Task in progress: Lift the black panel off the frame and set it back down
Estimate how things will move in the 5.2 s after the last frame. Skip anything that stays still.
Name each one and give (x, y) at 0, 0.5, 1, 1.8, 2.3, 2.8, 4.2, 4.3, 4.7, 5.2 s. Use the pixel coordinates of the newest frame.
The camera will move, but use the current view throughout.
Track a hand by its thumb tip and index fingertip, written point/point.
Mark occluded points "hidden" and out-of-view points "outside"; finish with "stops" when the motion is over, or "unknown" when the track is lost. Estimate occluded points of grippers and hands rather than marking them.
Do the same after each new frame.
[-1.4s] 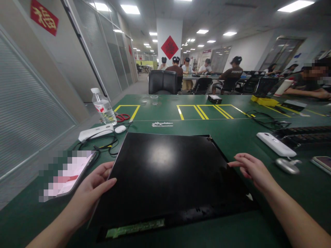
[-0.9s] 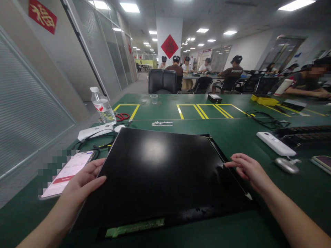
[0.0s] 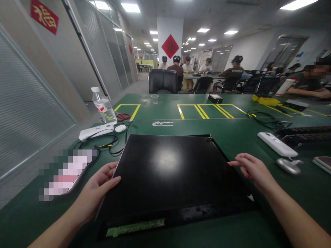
left hand: (123, 176)/(124, 162) (128, 178)/(127, 163) (128, 178)/(129, 162) (128, 179)/(127, 160) (123, 173)/(125, 161) (125, 179)/(126, 167) (122, 215)/(140, 190) (121, 217)/(141, 193) (119, 217)/(140, 204) (118, 218)/(140, 205)
right hand: (234, 156)/(236, 159) (229, 162)/(231, 164) (228, 165)/(231, 167) (227, 164)/(229, 166) stops

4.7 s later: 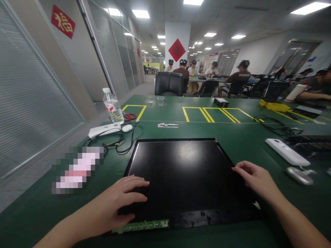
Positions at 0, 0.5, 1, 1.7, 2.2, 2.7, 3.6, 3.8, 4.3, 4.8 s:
left hand: (127, 213)/(148, 202) (126, 214)/(147, 203) (129, 175)/(127, 174) (128, 176)/(126, 181) (128, 171)/(118, 178) (130, 167)/(117, 173) (132, 173)/(133, 165) (132, 174)/(134, 167) (128, 171)/(134, 164) (127, 173)/(130, 160)
right hand: (233, 168)/(235, 172) (233, 167)/(236, 171) (238, 166)/(238, 169) (236, 170)/(235, 168) (237, 171)/(235, 169) (237, 170)/(235, 169) (237, 170)/(235, 169) (237, 170)/(235, 169) (237, 170)/(235, 169) (235, 164)/(232, 159)

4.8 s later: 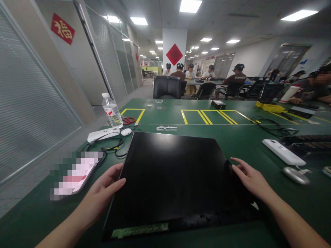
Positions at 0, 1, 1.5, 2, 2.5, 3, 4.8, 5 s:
black flat panel: (176, 172) (202, 171) (242, 159) (274, 149) (271, 148) (264, 145) (179, 173) (163, 173)
left hand: (127, 177)/(130, 164) (121, 170)/(131, 167) (135, 194)/(144, 177) (138, 196)/(147, 181) stops
right hand: (233, 166)/(230, 161) (276, 169)/(273, 160) unknown

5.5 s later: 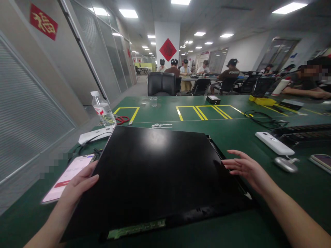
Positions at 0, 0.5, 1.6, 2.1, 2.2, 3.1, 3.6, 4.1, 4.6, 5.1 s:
black flat panel: (157, 170) (160, 171) (168, 171) (169, 172) stops
left hand: (102, 171)/(105, 160) (110, 172)/(111, 160) (125, 175)/(124, 160) (127, 176)/(125, 161) (127, 176)/(125, 161) (130, 177)/(128, 163) (130, 177)/(128, 162) (130, 176)/(126, 160) (126, 174)/(125, 161) (127, 176)/(127, 166)
right hand: (233, 158)/(228, 152) (232, 158)/(230, 154) (232, 156)/(233, 159) (227, 161)/(228, 162) (226, 162)/(227, 163) stops

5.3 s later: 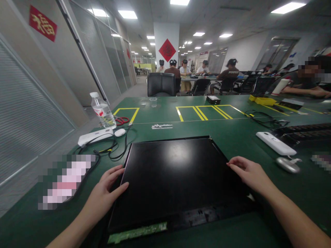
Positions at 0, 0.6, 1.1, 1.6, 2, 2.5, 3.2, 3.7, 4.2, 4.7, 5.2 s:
left hand: (128, 180)/(129, 171) (129, 182)/(129, 174) (129, 183)/(129, 175) (128, 186)/(131, 174) (120, 221)/(138, 203) (114, 222)/(137, 210) (112, 222)/(137, 212) (122, 198)/(129, 184) (123, 192)/(126, 179) (123, 187)/(117, 186) (121, 184)/(116, 190)

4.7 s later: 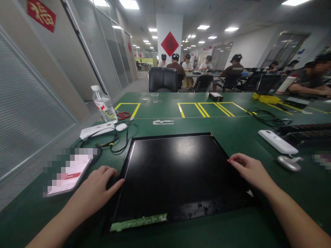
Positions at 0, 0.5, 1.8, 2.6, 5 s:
black flat panel: (173, 167) (173, 167) (173, 167) (171, 167) (249, 139)
left hand: (124, 179)/(119, 178) (123, 176)/(118, 182) (130, 175)/(119, 166) (122, 169)/(125, 159) (127, 174)/(128, 166)
right hand: (229, 161)/(229, 163) (232, 161)/(230, 158) (228, 162)/(227, 161) (227, 162)/(227, 162) (289, 157)/(298, 157)

